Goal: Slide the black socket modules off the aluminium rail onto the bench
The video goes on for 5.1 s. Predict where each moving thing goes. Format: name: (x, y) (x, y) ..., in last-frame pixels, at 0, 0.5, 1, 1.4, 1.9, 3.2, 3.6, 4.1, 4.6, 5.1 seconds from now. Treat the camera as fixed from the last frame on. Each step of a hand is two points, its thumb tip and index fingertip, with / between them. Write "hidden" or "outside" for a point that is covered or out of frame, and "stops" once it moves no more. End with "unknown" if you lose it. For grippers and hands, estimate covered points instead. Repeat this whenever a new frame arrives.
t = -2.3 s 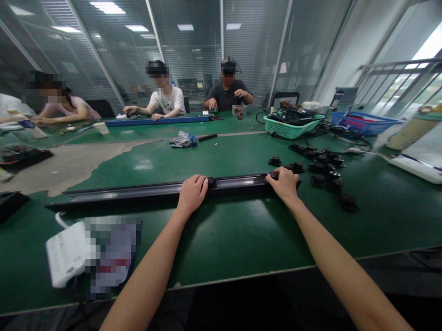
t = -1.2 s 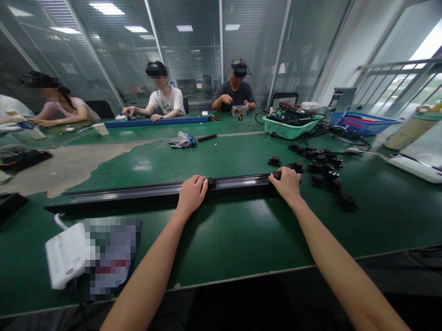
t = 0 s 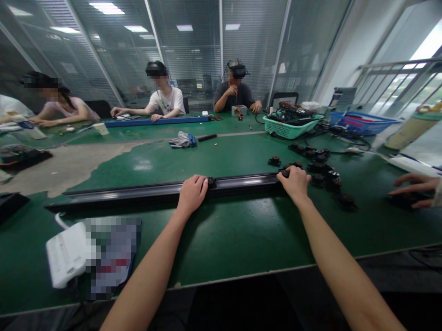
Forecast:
black socket module: (286, 174) (289, 173) (293, 173) (295, 172) (299, 172) (310, 174) (308, 172) stops
right hand: (280, 174)/(285, 172) (284, 174)/(289, 172) (287, 173)/(292, 172) (289, 173)/(294, 171) (294, 172)/(298, 171) (312, 176)/(313, 172) (312, 171)/(313, 166) (228, 186)/(228, 182) (205, 187)/(208, 180) (205, 184)/(210, 182)

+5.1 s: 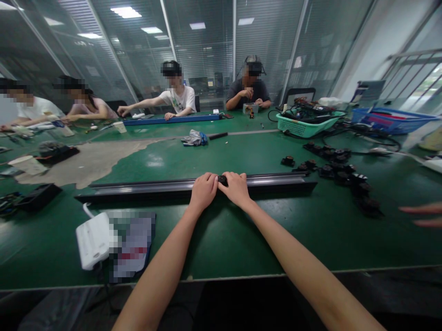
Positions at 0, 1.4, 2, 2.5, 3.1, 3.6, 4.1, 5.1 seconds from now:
black socket module: (223, 180) (226, 180) (228, 179) (239, 180) stops
right hand: (217, 181)/(222, 180) (223, 181)/(227, 180) (225, 181)/(230, 180) (234, 181)/(238, 178) stops

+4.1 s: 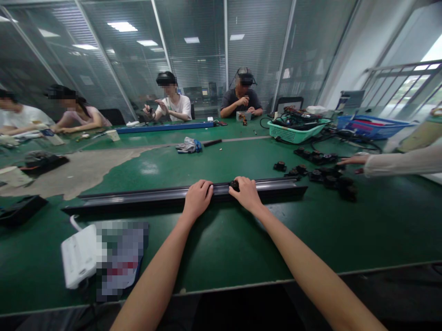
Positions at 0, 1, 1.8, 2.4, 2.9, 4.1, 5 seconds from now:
black socket module: (235, 185) (235, 185) (238, 185) (244, 183) stops
right hand: (230, 186)/(233, 184) (232, 186)/(235, 184) (233, 185)/(239, 184) (241, 184)/(245, 183) stops

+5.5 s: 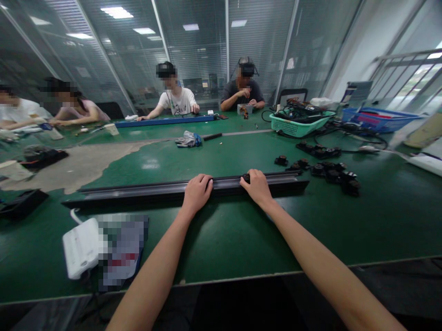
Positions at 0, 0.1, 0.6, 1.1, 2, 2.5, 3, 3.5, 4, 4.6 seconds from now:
black socket module: (247, 177) (247, 178) (248, 178) (250, 178) (252, 177) (253, 177) (255, 176) (256, 177) (257, 176) (261, 176)
right hand: (243, 177)/(246, 180) (243, 177)/(246, 179) (244, 177)/(247, 179) (245, 177)/(249, 178) (247, 177)/(251, 178) (249, 177)/(252, 178) (251, 177)/(254, 177) (252, 177)/(254, 177) (253, 177)/(257, 177) (256, 177)/(260, 175)

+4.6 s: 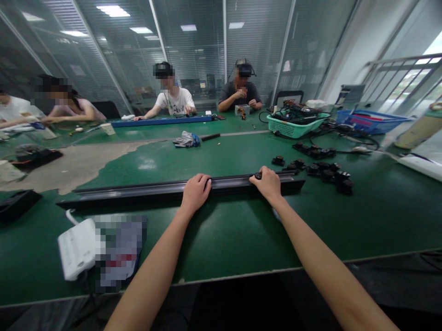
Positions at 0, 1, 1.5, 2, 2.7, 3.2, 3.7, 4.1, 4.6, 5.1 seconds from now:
black socket module: (258, 176) (261, 176) (262, 176) (264, 176) (267, 175) (268, 175) (269, 175) (271, 174) stops
right hand: (254, 176)/(258, 175) (256, 176)/(260, 177) (258, 176)/(261, 177) (260, 176)/(263, 176) (262, 176)/(264, 176) (263, 176)/(266, 176) (264, 176)/(267, 176) (266, 175)/(269, 175) stops

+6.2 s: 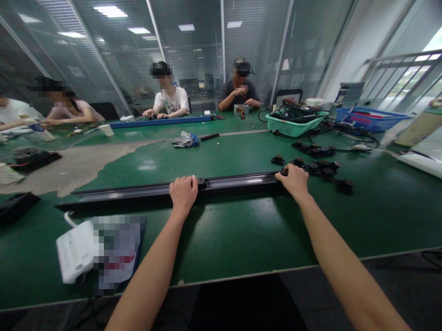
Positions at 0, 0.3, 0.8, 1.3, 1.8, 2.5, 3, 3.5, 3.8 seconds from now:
black socket module: (285, 172) (297, 171) (316, 170) hidden hidden hidden hidden hidden hidden
black socket module: (202, 183) (202, 183) (202, 183) (202, 183) (201, 182) (229, 178) (274, 173) (311, 172) (316, 172)
right hand: (278, 173)/(284, 171) (291, 172)/(298, 170) (307, 171)/(314, 170) (289, 163)/(294, 160) (196, 189)/(199, 181) (225, 183)/(227, 178) (270, 178)/(268, 174) (308, 175)/(306, 171) (314, 174)/(312, 168)

